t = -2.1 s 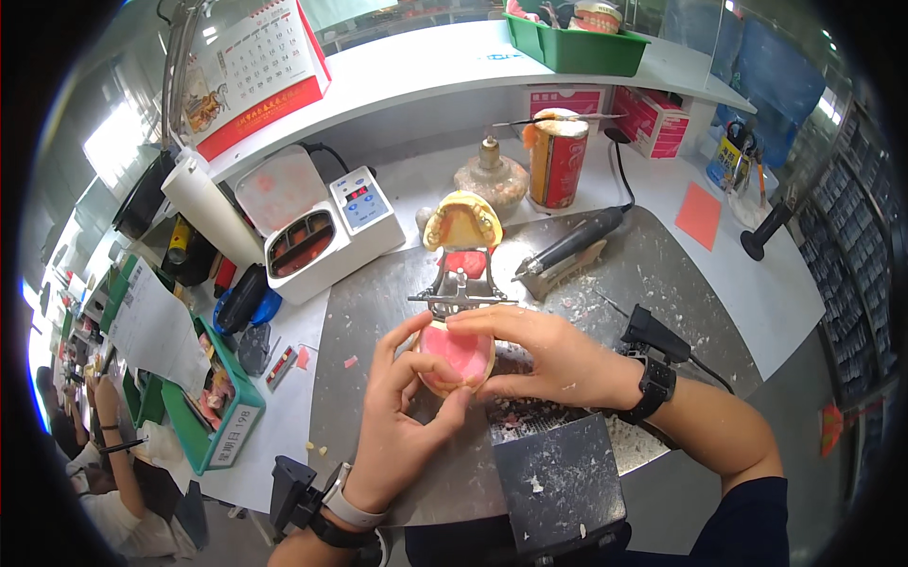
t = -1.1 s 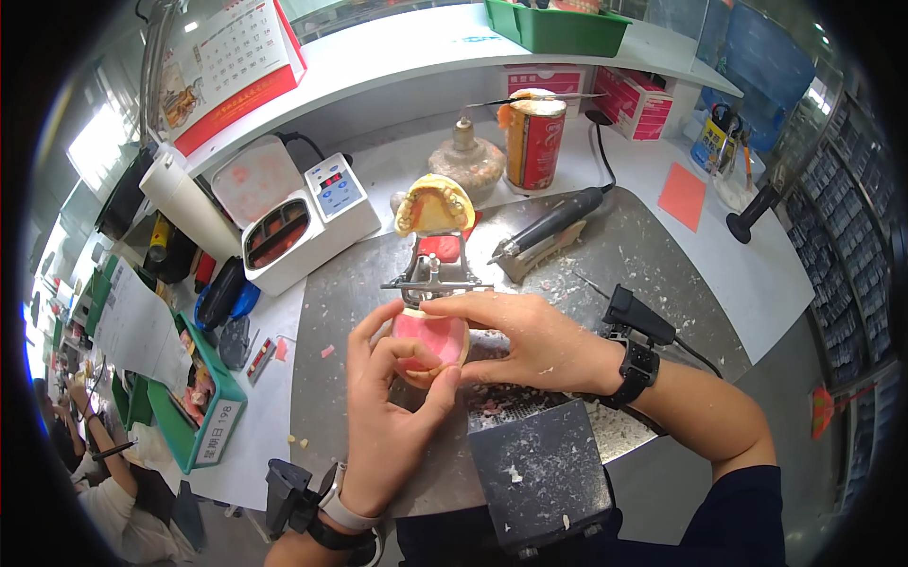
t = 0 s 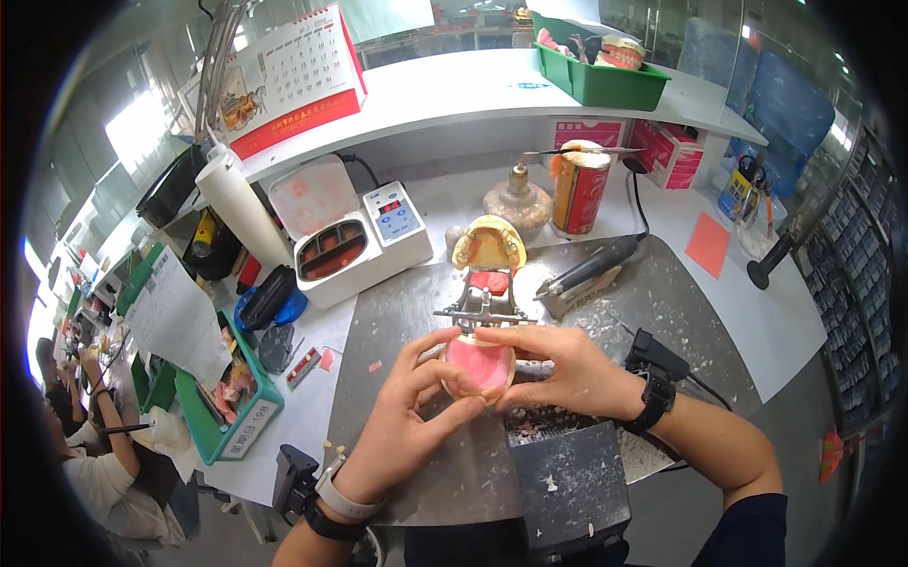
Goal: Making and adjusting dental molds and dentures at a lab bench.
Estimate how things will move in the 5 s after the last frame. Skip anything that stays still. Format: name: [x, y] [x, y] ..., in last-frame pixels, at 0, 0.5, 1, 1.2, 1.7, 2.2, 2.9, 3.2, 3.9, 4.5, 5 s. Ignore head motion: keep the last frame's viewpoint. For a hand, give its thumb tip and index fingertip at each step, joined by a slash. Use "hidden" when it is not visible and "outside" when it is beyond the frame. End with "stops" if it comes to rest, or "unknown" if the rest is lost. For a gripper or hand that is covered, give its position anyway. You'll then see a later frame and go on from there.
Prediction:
metal wax knife: [583, 150] [583, 150] [583, 150] [583, 150] [583, 150] [583, 150] [583, 150] [583, 150] [583, 150] [564, 265] [591, 383]
left hand: [480, 405]/[477, 385] [468, 407]/[466, 388] [470, 407]/[466, 389] [484, 408]/[477, 388] [487, 407]/[477, 388] [485, 410]/[474, 386] [481, 407]/[474, 385] [480, 407]/[473, 387] [482, 413]/[439, 335] [441, 380]/[429, 337] [464, 389]/[426, 326]
right hand: [504, 408]/[482, 331] [508, 407]/[481, 330] [504, 408]/[482, 331] [501, 406]/[480, 333] [500, 408]/[479, 333] [497, 407]/[498, 390] [495, 401]/[493, 389] [494, 402]/[494, 389] [623, 174]/[613, 178] [572, 273]/[577, 254] [596, 387]/[601, 383]

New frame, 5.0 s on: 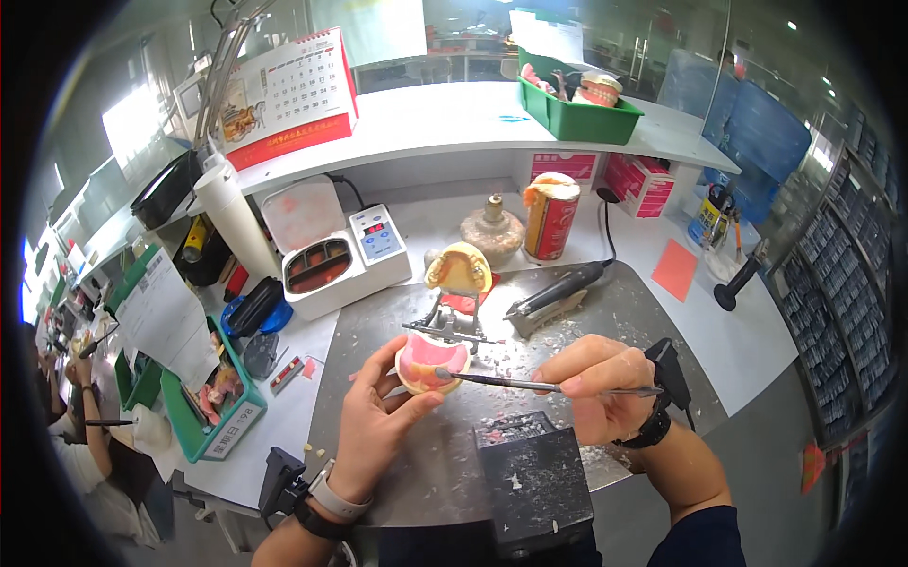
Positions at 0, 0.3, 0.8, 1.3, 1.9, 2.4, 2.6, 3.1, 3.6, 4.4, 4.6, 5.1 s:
dental articulator with yellow cast and pink wax denture: [447, 329] [450, 328] [449, 329] [449, 331] [399, 348] [403, 346] [404, 349] [406, 358] [433, 373] [434, 384] [435, 385] [433, 350]
metal wax knife: [553, 387] [548, 391] [553, 357] [550, 335] [551, 182] [559, 183] stops
left hand: [440, 396]/[406, 338] [445, 395]/[410, 338] [446, 393]/[409, 337] [439, 393]/[407, 338] [314, 356]/[330, 329] [346, 360]/[337, 316] [352, 364]/[344, 320] [437, 399]/[381, 317] [439, 426]/[403, 324] [414, 387]/[415, 329] [419, 366]/[422, 332] [432, 405]/[401, 354]
right hand: [560, 394]/[562, 387] [560, 400]/[558, 396] [583, 349]/[586, 339] [587, 315]/[580, 315] [589, 174]/[583, 181] [447, 365]/[449, 286] [441, 374]/[437, 290] [447, 391]/[436, 304] [452, 432]/[435, 312] [472, 434]/[433, 328] [474, 429]/[433, 327] [493, 404]/[464, 334]

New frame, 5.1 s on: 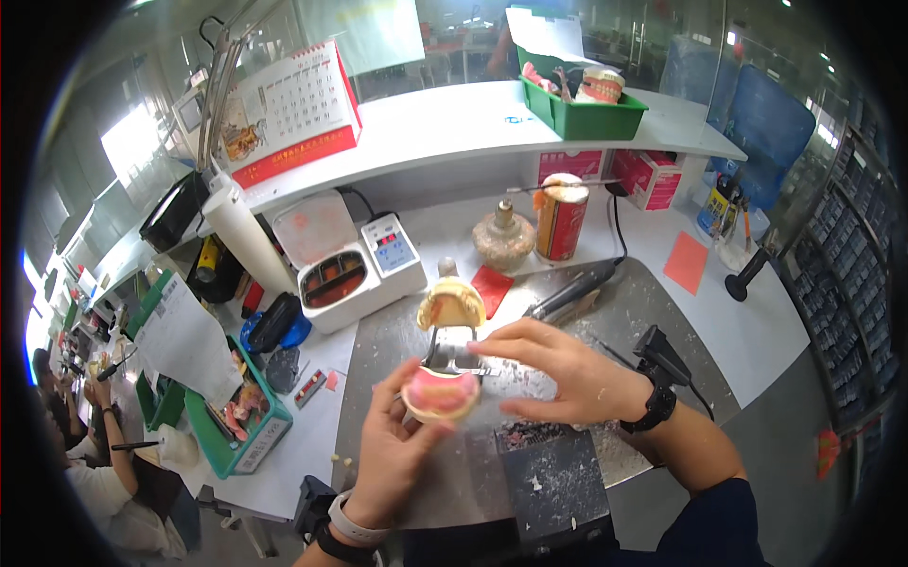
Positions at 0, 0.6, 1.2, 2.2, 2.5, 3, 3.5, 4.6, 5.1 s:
dental articulator with yellow cast and pink wax denture: [448, 360] [461, 344] stops
left hand: [450, 414]/[417, 365] [478, 423]/[465, 400] [476, 418]/[463, 402] stops
right hand: [508, 409]/[477, 345] [493, 421]/[465, 359] [495, 416]/[470, 357] [497, 415]/[469, 351] [492, 416]/[463, 346] [488, 417]/[465, 347] [489, 417]/[464, 349] [484, 412]/[459, 345] [489, 417]/[463, 345]

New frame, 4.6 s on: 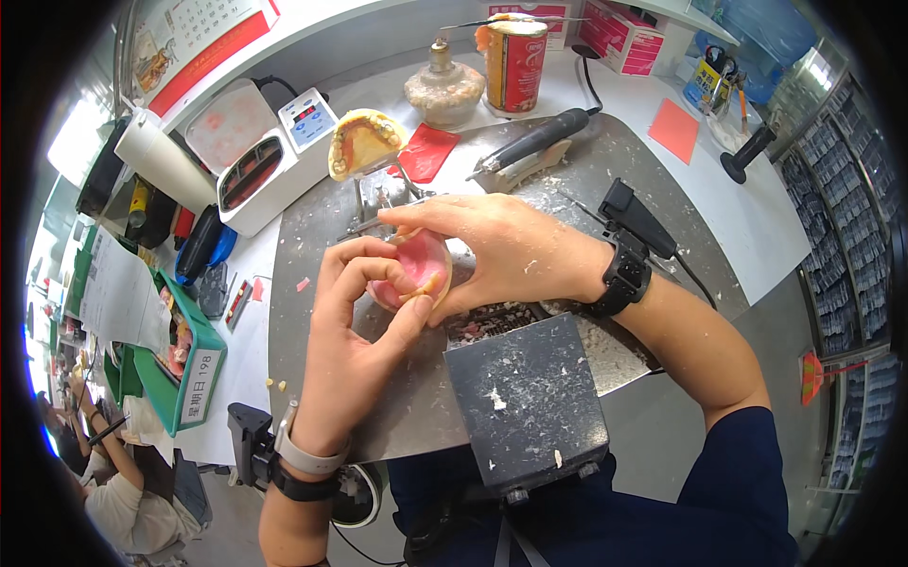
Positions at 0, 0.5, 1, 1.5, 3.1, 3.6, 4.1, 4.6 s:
dental articulator with yellow cast and pink wax denture: [394, 221] [393, 222] [393, 221] [397, 220] [277, 293] stops
small pink wax scrap: [257, 289] [257, 289] [257, 289] [257, 289] hidden [278, 339] [278, 163] [292, 168]
left hand: [423, 306]/[404, 287] [415, 305]/[404, 290] [415, 309]/[400, 292] [420, 306]/[405, 289] [266, 330]/[235, 314] [273, 362]/[259, 334] [268, 403]/[285, 414] [258, 404]/[281, 390]
right hand: [432, 302]/[387, 213] [441, 309]/[394, 212] [442, 309]/[396, 213] [446, 308]/[397, 213] [250, 332]/[216, 331] [272, 368]/[245, 361] [268, 165]/[276, 154] [282, 165]/[292, 155]

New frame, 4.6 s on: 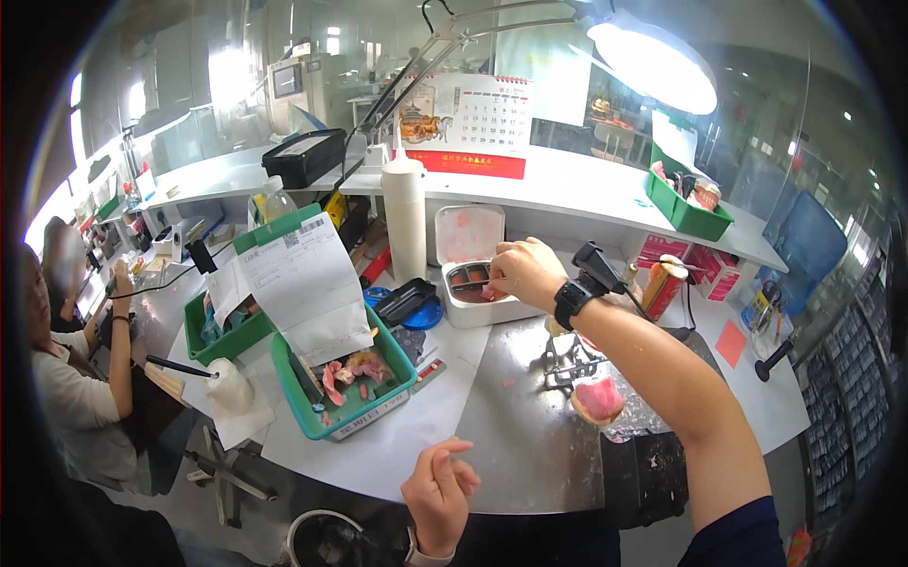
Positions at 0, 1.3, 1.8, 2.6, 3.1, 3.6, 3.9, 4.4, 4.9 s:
dental articulator with yellow cast and pink wax denture: [579, 367] [579, 367] [579, 367] [579, 367] [579, 367] [565, 384] [563, 378] [571, 378] [585, 373]
small pink wax scrap: [491, 292] [492, 435] hidden hidden hidden hidden hidden hidden hidden
left hand: [442, 450]/[463, 447] [481, 448]/[479, 424] [443, 439]/[442, 428] [130, 506]/[110, 501] [340, 504]/[322, 490] [390, 507]/[380, 484] [461, 527]/[462, 503] [515, 510]/[520, 493] [535, 502]/[538, 494]
right hand: [494, 288]/[501, 284] [503, 434]/[497, 434] [522, 353]/[501, 342] [631, 396]/[623, 337] [625, 432]/[619, 341] [602, 424]/[587, 346] [596, 420]/[587, 348] [588, 423]/[584, 350] [587, 427]/[586, 354]

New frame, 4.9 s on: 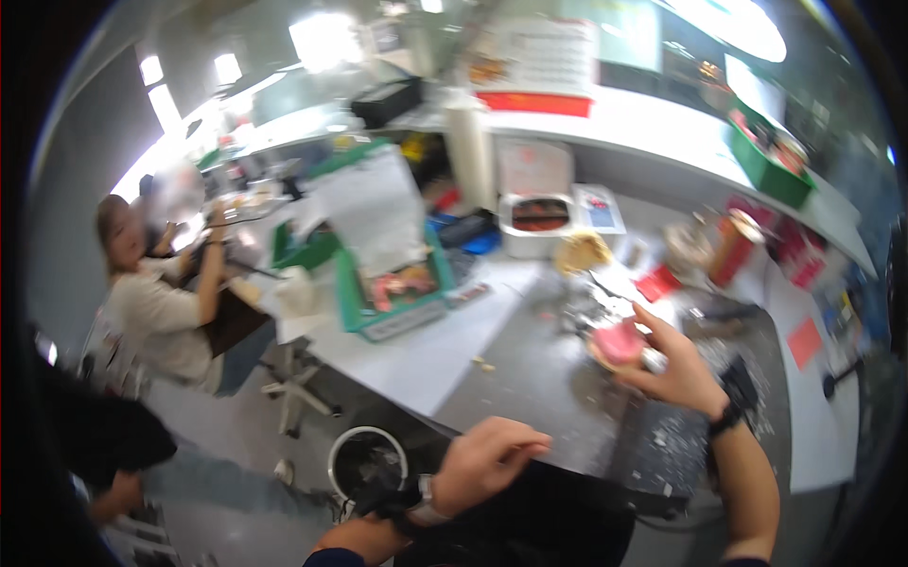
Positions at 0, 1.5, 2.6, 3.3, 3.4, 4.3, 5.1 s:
dental articulator with yellow cast and pink wax denture: [603, 308] [608, 310] [601, 313] [598, 311] [605, 304] [599, 294] [610, 289]
metal wax knife: [746, 221] [746, 221] [746, 221] [746, 221] [746, 221] [765, 259] [711, 357]
left hand: [537, 447]/[540, 438] [620, 365]/[614, 355] [613, 373]/[609, 365] [591, 392]/[595, 342] [592, 399]/[601, 327] [638, 367]/[618, 307] [632, 366]/[610, 307]
right hand: [621, 385]/[635, 303] [622, 384]/[640, 297] [626, 397]/[633, 312] [621, 390]/[626, 306] [676, 354]/[675, 300] [804, 284]/[795, 272] [718, 374]/[719, 370]

